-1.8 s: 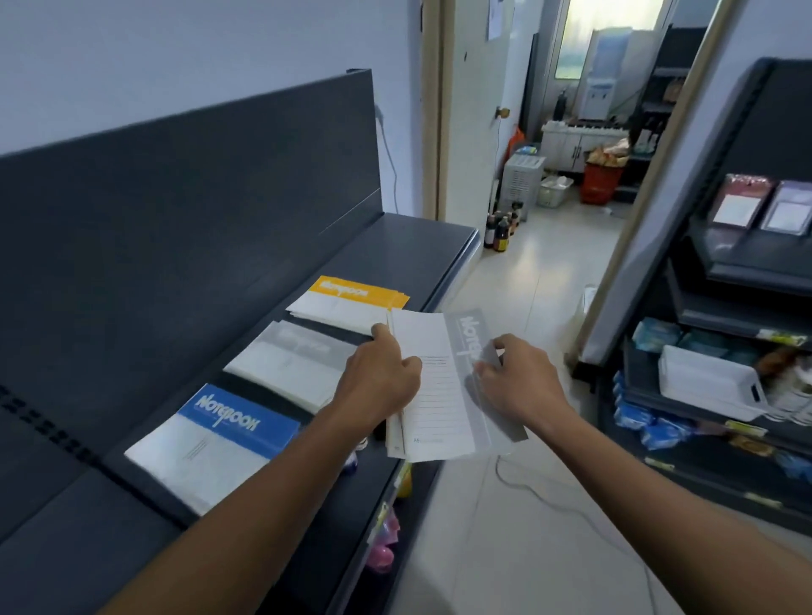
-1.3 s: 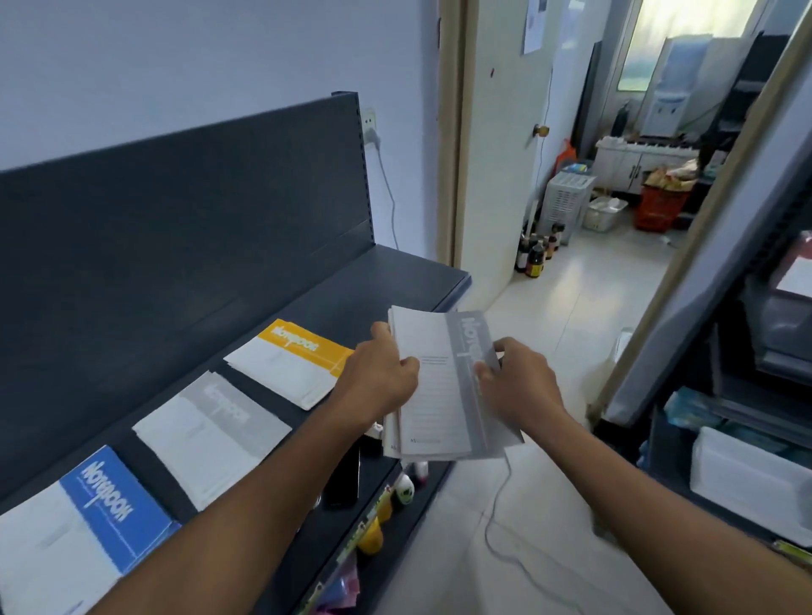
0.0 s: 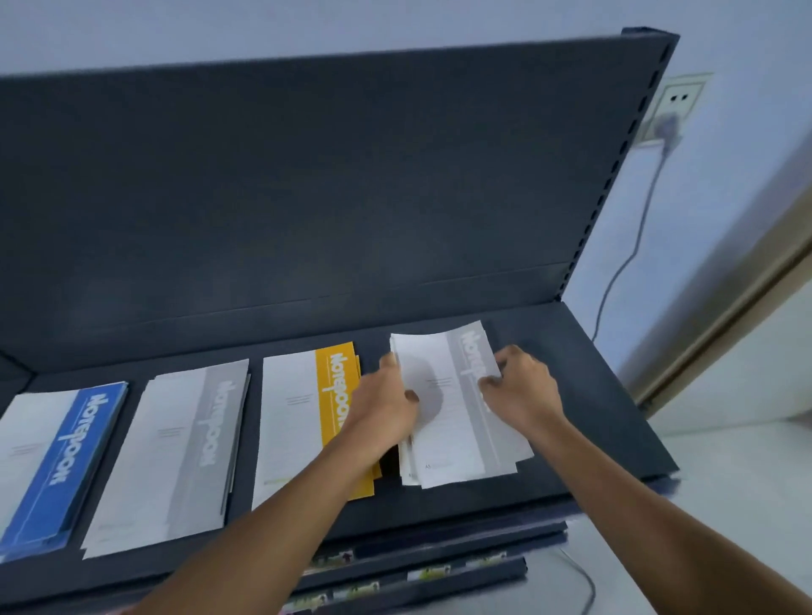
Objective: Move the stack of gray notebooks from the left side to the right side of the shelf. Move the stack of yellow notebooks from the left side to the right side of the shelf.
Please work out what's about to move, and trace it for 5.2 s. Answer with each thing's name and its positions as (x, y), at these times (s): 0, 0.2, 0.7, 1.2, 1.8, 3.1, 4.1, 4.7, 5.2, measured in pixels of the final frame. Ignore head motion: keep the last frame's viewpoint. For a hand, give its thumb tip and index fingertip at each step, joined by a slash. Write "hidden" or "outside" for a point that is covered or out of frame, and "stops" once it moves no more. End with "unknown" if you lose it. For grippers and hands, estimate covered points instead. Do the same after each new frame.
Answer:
stack of gray notebooks: (453, 406) (453, 400) (445, 402) (433, 397) stops
left hand: (406, 386)/(399, 358) (404, 382)/(397, 358) (401, 383)/(388, 368) (265, 381)/(262, 369) outside outside outside outside outside
right hand: (497, 383)/(498, 375) (492, 380)/(493, 376) (476, 375)/(496, 379) (317, 364)/(315, 352) outside outside outside outside outside

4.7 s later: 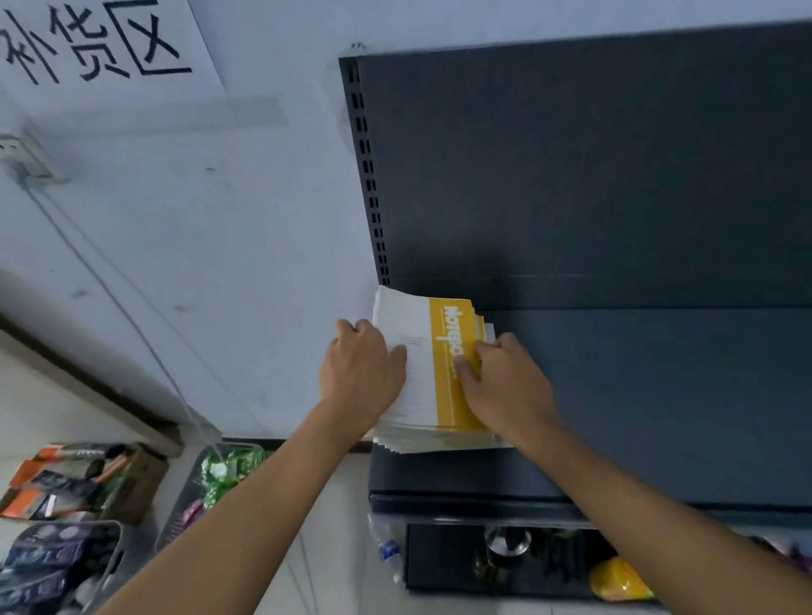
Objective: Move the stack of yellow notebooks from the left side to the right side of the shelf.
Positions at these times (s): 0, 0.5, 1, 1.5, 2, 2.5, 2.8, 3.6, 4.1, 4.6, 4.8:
stack of yellow notebooks: (426, 361) (412, 366) (395, 360) (493, 362) (775, 436) outside outside outside outside outside outside
left hand: (397, 340)/(369, 341) (371, 341)/(361, 349) (358, 325)/(349, 334) (456, 322)/(447, 313) (728, 377)/(697, 364) outside outside outside outside outside outside
right hand: (458, 353)/(472, 367) (455, 357)/(464, 370) (446, 348)/(453, 353) (521, 336)/(534, 349) outside outside outside outside unknown

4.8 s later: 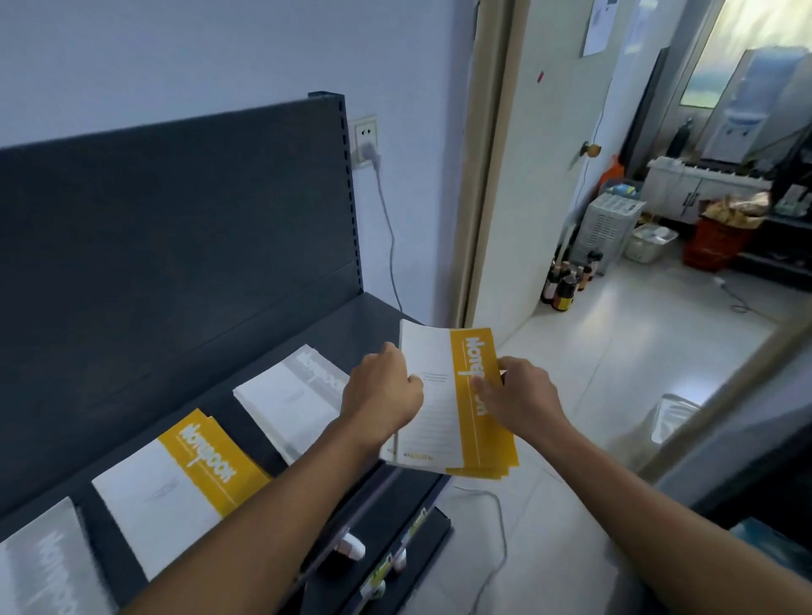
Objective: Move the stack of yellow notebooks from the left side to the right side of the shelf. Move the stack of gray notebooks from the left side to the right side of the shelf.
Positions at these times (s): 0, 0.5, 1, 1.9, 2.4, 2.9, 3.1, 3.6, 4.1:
stack of yellow notebooks: (448, 399) (418, 356) (404, 341) (389, 339) (389, 339) hidden hidden hidden hidden
left hand: (406, 371)/(397, 367) (379, 347)/(366, 349) (372, 344)/(355, 347) (332, 348)/(316, 351) (83, 573)/(66, 573) unknown
right hand: (474, 374)/(483, 379) (433, 330)/(435, 322) (403, 319)/(403, 312) (369, 319)/(366, 312) (175, 469)/(157, 464) unknown

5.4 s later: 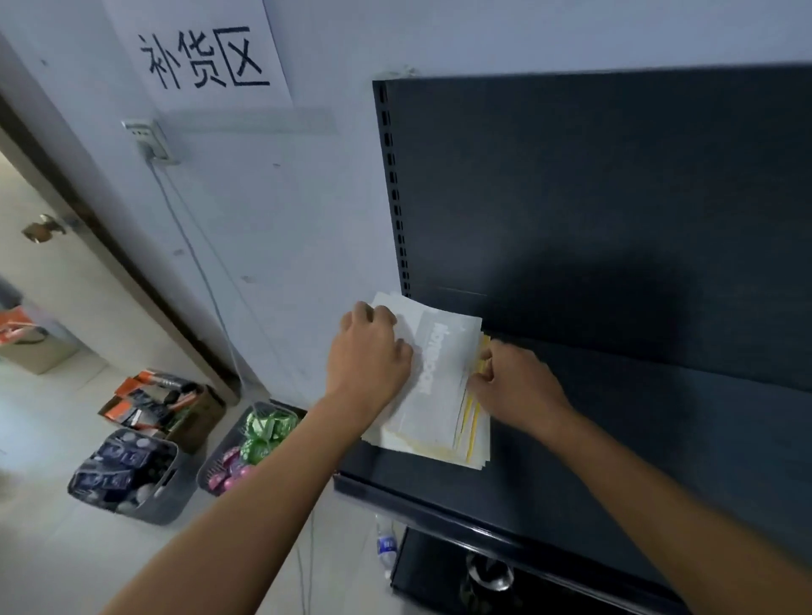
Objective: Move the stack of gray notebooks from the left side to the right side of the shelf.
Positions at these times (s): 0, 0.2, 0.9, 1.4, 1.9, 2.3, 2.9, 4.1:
stack of gray notebooks: (422, 370) (412, 369) (402, 376) (387, 373) (388, 375) (382, 371) (364, 362) (487, 385)
left hand: (399, 337)/(386, 317) (387, 334)/(362, 316) (376, 347)/(355, 350) (356, 346)/(345, 349) (360, 345)/(348, 354) (361, 341)/(342, 340) (331, 333)/(324, 334) (466, 345)/(454, 324)
right hand: (476, 373)/(477, 367) (470, 376)/(476, 390) (439, 372)/(457, 386) (434, 375)/(445, 394) (446, 380)/(456, 392) (431, 384)/(439, 401) (433, 376)/(437, 396) (516, 375)/(530, 388)

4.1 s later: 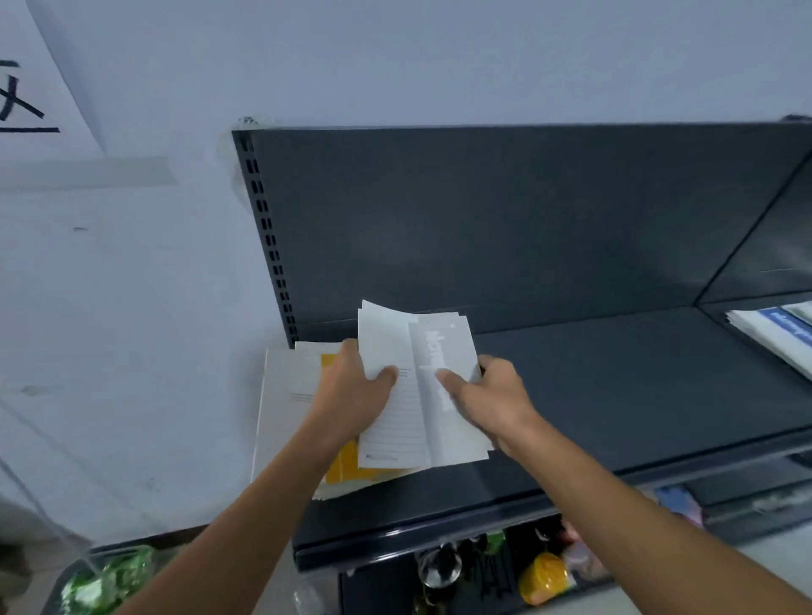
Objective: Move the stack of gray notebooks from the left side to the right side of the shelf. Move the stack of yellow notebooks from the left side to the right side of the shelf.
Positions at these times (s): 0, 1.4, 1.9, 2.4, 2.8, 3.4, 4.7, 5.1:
stack of gray notebooks: (419, 388) outside outside outside outside outside outside outside
left hand: (390, 360)/(371, 347) outside outside outside outside outside outside outside/(797, 386)
right hand: (440, 370)/(452, 376) outside outside outside outside outside outside (810, 365)/(784, 358)

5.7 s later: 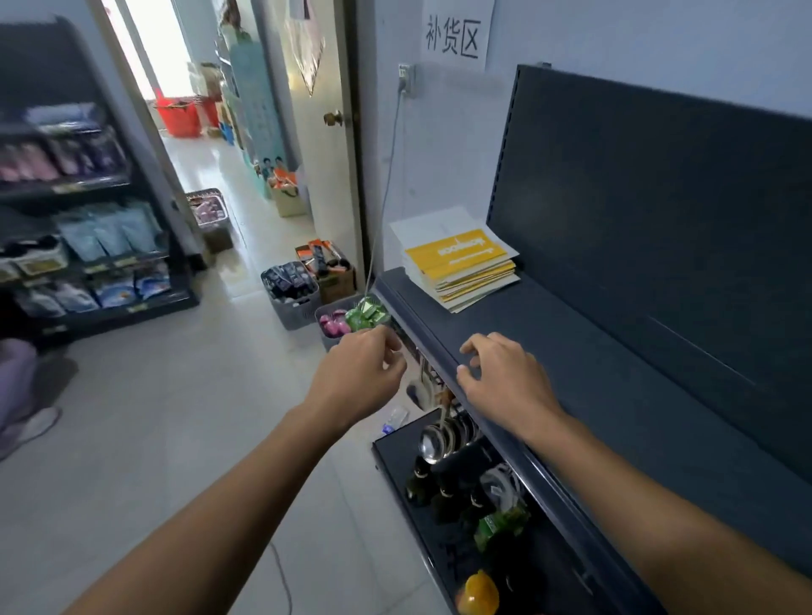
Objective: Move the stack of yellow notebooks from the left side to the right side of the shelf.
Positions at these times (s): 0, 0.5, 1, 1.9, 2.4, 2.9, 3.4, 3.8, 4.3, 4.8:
stack of yellow notebooks: (449, 245) (449, 245) (449, 245) (445, 247) (440, 246) (453, 235) (489, 282) (554, 395) outside outside
left hand: (400, 350)/(399, 352) (378, 251)/(379, 253) (427, 219)/(431, 220) (450, 230)/(442, 221) (445, 229)/(438, 224) (462, 216)/(458, 211) (504, 252)/(501, 250) (588, 356)/(578, 340) outside outside
right hand: (458, 360)/(463, 351) (420, 262)/(422, 256) (463, 243)/(467, 241) (472, 258)/(471, 268) (462, 252)/(465, 258) (465, 230)/(489, 246) (506, 283)/(535, 295) (587, 410)/(625, 442) outside unknown

